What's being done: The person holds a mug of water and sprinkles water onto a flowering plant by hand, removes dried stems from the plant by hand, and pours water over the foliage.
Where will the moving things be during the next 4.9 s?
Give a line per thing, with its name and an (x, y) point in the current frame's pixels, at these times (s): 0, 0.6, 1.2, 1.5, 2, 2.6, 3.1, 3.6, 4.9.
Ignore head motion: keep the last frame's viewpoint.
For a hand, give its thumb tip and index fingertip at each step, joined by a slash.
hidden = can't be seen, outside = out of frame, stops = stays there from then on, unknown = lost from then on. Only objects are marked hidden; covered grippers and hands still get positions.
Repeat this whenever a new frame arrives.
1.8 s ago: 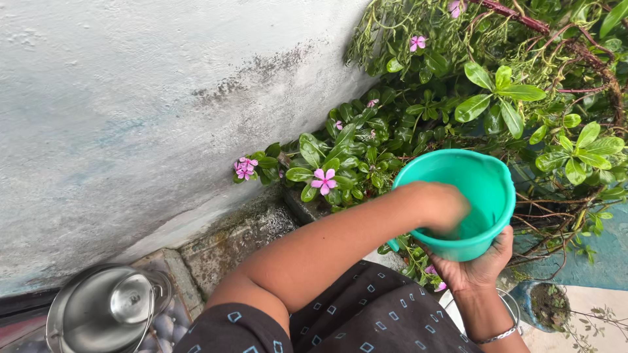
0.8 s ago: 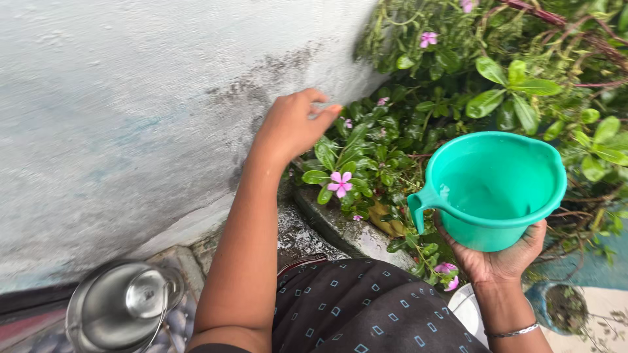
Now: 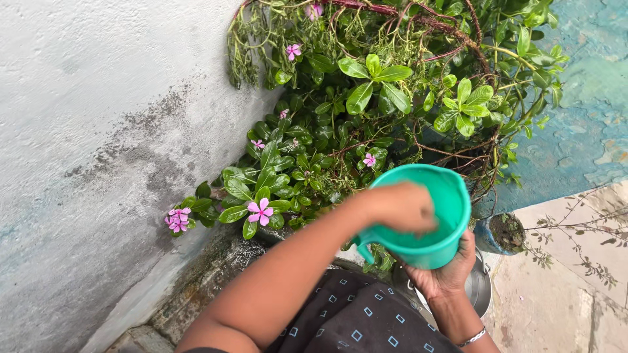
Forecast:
green plastic mug: (422, 220) (455, 201) (441, 222) (468, 223) (491, 224) (483, 227) (587, 214) (544, 207) (559, 193)
left hand: (432, 227)/(421, 230) (356, 116)/(354, 117) (462, 254)/(446, 250) (464, 145)/(451, 160) (455, 163)/(448, 152) (505, 262)/(486, 258) (467, 176)/(452, 183) (548, 175)/(545, 173) (521, 149)/(512, 139)
right hand: (463, 220)/(424, 201) (494, 213)/(452, 187) (491, 232)/(450, 211) (514, 240)/(467, 211) (533, 244)/(488, 210) (543, 246)/(497, 222) outside/(584, 199) (603, 214)/(551, 193) (601, 203)/(549, 184)

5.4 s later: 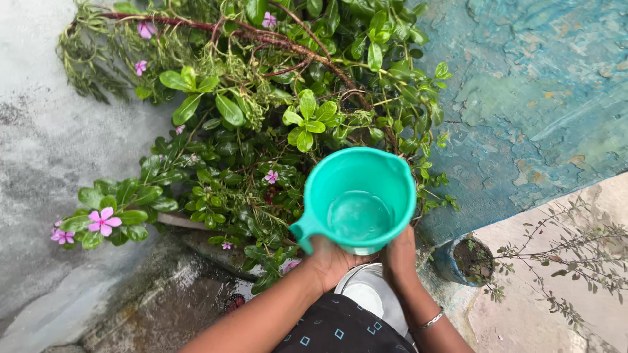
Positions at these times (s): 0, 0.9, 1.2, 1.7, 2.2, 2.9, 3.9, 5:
green plastic mug: (359, 201) (345, 222) (345, 218) (330, 213) (332, 214) (314, 218) (301, 214) (197, 214)
left hand: (331, 212)/(365, 213) (300, 214)/(327, 215) (291, 213)/(325, 210) (279, 213)/(309, 203) (280, 215)/(309, 209) (258, 223)/(286, 213) (251, 220)/(279, 211) (127, 235)/(165, 216)
right hand: (406, 214)/(384, 208) (337, 248)/(324, 229) (472, 105)/(495, 124) (483, 69)/(491, 86) (368, 196)/(356, 198) (402, 92)/(416, 100) (294, 236)/(282, 224) (270, 145)/(280, 148)

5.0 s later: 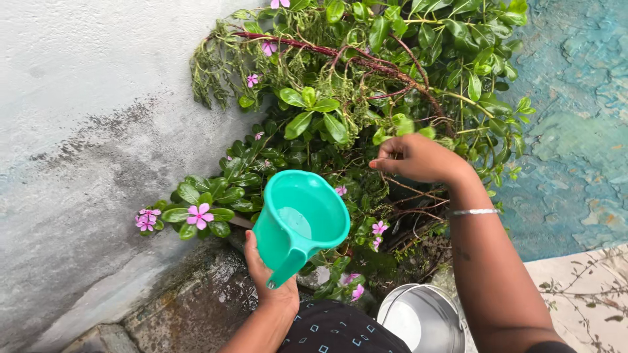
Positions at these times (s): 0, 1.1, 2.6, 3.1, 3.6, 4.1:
green plastic mug: (301, 222) (264, 235) (283, 243) (295, 250) (309, 251) (310, 235)
left hand: (246, 234)/(269, 219) (204, 246)/(234, 226) (228, 239)/(257, 230) (246, 237)/(277, 236) (261, 239)/(288, 241) (259, 235)/(284, 227)
right hand: (380, 166)/(388, 170) (332, 167)/(359, 185) (369, 218)/(373, 233) (328, 230)/(320, 232) (299, 278)/(305, 277) (386, 158)/(384, 166)

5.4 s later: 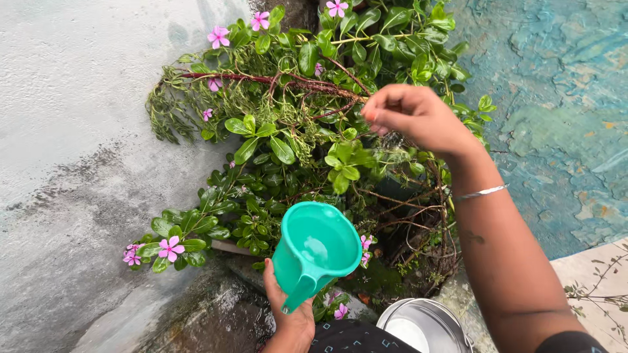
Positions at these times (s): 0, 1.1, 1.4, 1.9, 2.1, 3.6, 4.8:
green plastic mug: (315, 250) (333, 251) (328, 252) (358, 258) (356, 258) (354, 147) (337, 152)
left hand: (266, 263)/(288, 249) (284, 261)/(306, 252) (280, 266)/(299, 254) (312, 256)/(337, 249) (313, 251)/(337, 248) (315, 144)/(300, 141) (284, 151)/(305, 146)
right hand: (368, 125)/(364, 124) (377, 195)/(397, 200) (378, 185)/(391, 195) (361, 279)/(350, 269) (352, 293)/(340, 277) (384, 129)/(368, 135) (458, 94)/(448, 97)

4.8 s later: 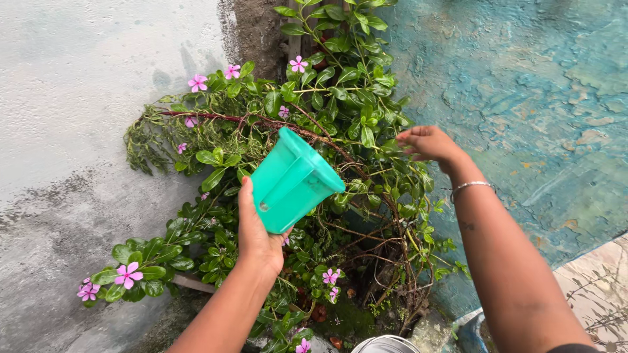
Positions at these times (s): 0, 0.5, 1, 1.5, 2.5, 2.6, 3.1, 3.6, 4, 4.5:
green plastic mug: (292, 182) (351, 138) (306, 127) (346, 127) (310, 120) (337, 129) (475, 109) (409, 191) (411, 295) outside
left hand: (244, 180)/(267, 179) (321, 126)/(297, 130) (263, 130)/(264, 141) (317, 116)/(288, 125) (269, 116)/(284, 126) (303, 117)/(303, 130) (481, 126)/(461, 60) (412, 200)/(374, 161) (388, 289)/(369, 254) (355, 337)/(341, 308)
right hand: (404, 138)/(398, 141) (372, 139)/(363, 141) (427, 78)/(423, 86) (379, 122)/(368, 129) (429, 108)/(424, 113) (418, 127)/(413, 129) (463, 118)/(439, 103) (452, 207)/(415, 205) (429, 306)/(414, 304) outside

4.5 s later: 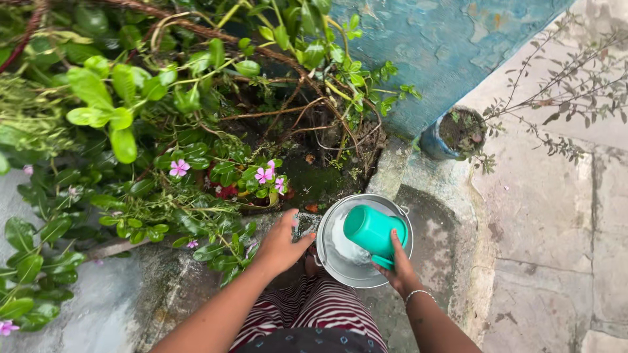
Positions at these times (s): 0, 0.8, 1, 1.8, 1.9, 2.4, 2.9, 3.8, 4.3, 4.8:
green plastic mug: (375, 232) (359, 275) (364, 278) (352, 240) (323, 243) (137, 282) (68, 325) outside outside outside
left hand: (312, 236)/(292, 209) (317, 263)/(308, 241) (307, 259)/(295, 242) (254, 213)/(255, 203) (242, 219)/(254, 203) (59, 303)/(125, 260) outside/(46, 299) outside outside outside
right hand: (395, 232)/(382, 239) (353, 273)/(358, 272) (347, 277)/(351, 273) (365, 278)/(359, 268) (349, 283)/(334, 276) outside outside outside unknown

